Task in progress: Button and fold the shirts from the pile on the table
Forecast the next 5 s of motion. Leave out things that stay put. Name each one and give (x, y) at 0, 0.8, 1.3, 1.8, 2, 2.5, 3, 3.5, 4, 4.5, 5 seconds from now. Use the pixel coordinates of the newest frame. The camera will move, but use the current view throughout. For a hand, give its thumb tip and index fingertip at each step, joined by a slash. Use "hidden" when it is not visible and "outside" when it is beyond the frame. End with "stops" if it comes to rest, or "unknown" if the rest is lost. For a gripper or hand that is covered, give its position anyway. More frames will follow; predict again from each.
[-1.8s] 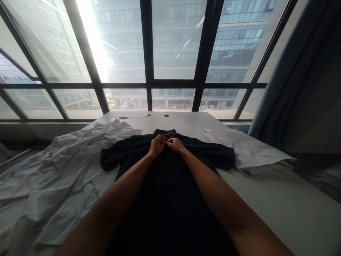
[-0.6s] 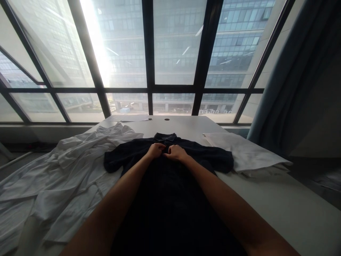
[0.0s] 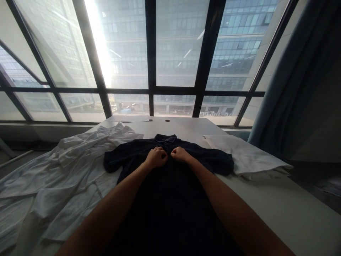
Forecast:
right hand: (172, 156)/(172, 159) (173, 154)/(172, 152) (171, 151)/(172, 154) (172, 155)/(172, 150) (171, 153)/(172, 148) (170, 154)/(171, 150) (169, 154)/(171, 151) (169, 156)/(170, 152) (169, 156)/(169, 153) (170, 156)/(169, 157) (168, 157)/(169, 157)

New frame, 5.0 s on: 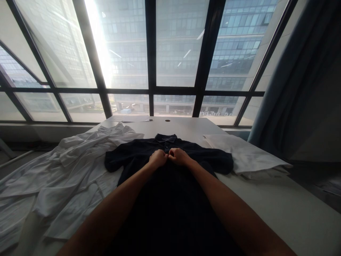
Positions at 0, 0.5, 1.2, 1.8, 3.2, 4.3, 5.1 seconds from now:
dark navy short-sleeved shirt: (168, 193) (169, 193) (168, 192) (166, 187) (168, 191) (166, 197) (173, 234)
left hand: (167, 156)/(167, 160) (168, 153)/(168, 157) (165, 155)/(162, 149) (159, 147)/(157, 142) (113, 145)/(108, 138) (155, 163)/(156, 155) outside/(149, 255)
right hand: (169, 157)/(169, 157) (171, 153)/(171, 155) (173, 152)/(176, 146) (171, 146)/(174, 140) (221, 151)/(228, 146) (181, 165)/(182, 155) (211, 247)/(202, 224)

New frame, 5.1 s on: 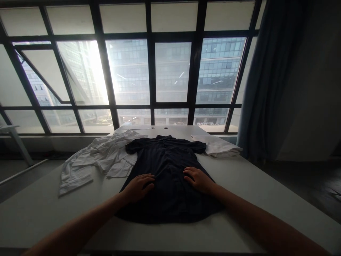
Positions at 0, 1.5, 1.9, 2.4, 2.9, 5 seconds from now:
left hand: (153, 188)/(156, 182) (116, 193)/(123, 199) (125, 194)/(123, 201) (151, 203)/(158, 192) (188, 222)/(192, 200) (141, 151)/(140, 149)
right hand: (186, 178)/(184, 174) (231, 195)/(221, 196) (226, 199)/(211, 185) (230, 211)/(204, 195) (202, 181)/(199, 185) (189, 148)/(191, 145)

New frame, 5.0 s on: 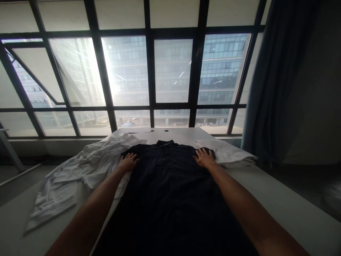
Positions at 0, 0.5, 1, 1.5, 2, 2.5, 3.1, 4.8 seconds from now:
dark navy short-sleeved shirt: (168, 192) (169, 186) (168, 187) (170, 186) (170, 186) (170, 186) (167, 181) (169, 184)
left hand: (138, 160)/(137, 157) (129, 154)/(125, 154) (130, 149)/(128, 147) (164, 149)/(161, 144) (170, 151)/(164, 147) (160, 155)/(158, 149) (153, 149)/(151, 144) (165, 164)/(165, 158)
right hand: (194, 156)/(196, 152) (195, 152)/(195, 152) (177, 160)/(177, 159) (177, 160)/(178, 159) (178, 160)/(178, 159) (178, 160)/(178, 159) (168, 154)/(163, 154) (204, 150)/(205, 149)

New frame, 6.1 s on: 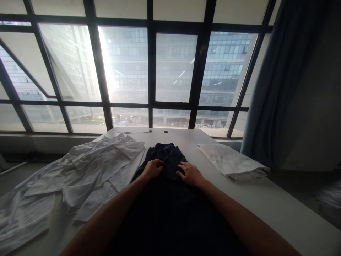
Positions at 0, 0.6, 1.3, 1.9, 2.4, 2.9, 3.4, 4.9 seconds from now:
dark navy short-sleeved shirt: (167, 196) (171, 197) (167, 189) (167, 188) (167, 194) (168, 193) (167, 193) (171, 217)
left hand: (162, 167)/(163, 163) (168, 164)/(169, 160) (167, 168)/(168, 166) (168, 165)/(168, 161) (157, 162)/(155, 156) (161, 165)/(160, 159) (163, 172)/(162, 164) (132, 190)/(126, 192)
right hand: (177, 172)/(177, 165) (199, 172)/(195, 171) (176, 153)/(174, 152) (179, 149)/(178, 148) (176, 165)/(179, 159) (169, 164)/(174, 158) (168, 167)/(172, 160) (156, 186)/(156, 174)

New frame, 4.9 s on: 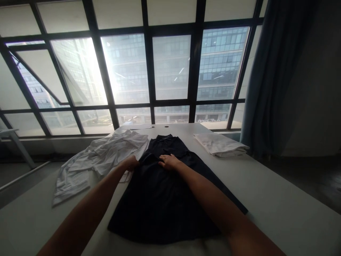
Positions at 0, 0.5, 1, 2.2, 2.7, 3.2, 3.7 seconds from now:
dark navy short-sleeved shirt: (169, 183) (168, 182) (177, 184) (177, 169) (177, 173) stops
left hand: (141, 166)/(137, 167) (142, 165)/(138, 165) (173, 163)/(171, 164) unknown
right hand: (158, 162)/(158, 156) (160, 163)/(159, 158) (174, 153)/(173, 158) (166, 156)/(165, 150) (170, 156)/(169, 153) (166, 156)/(166, 148) (160, 161)/(162, 154)

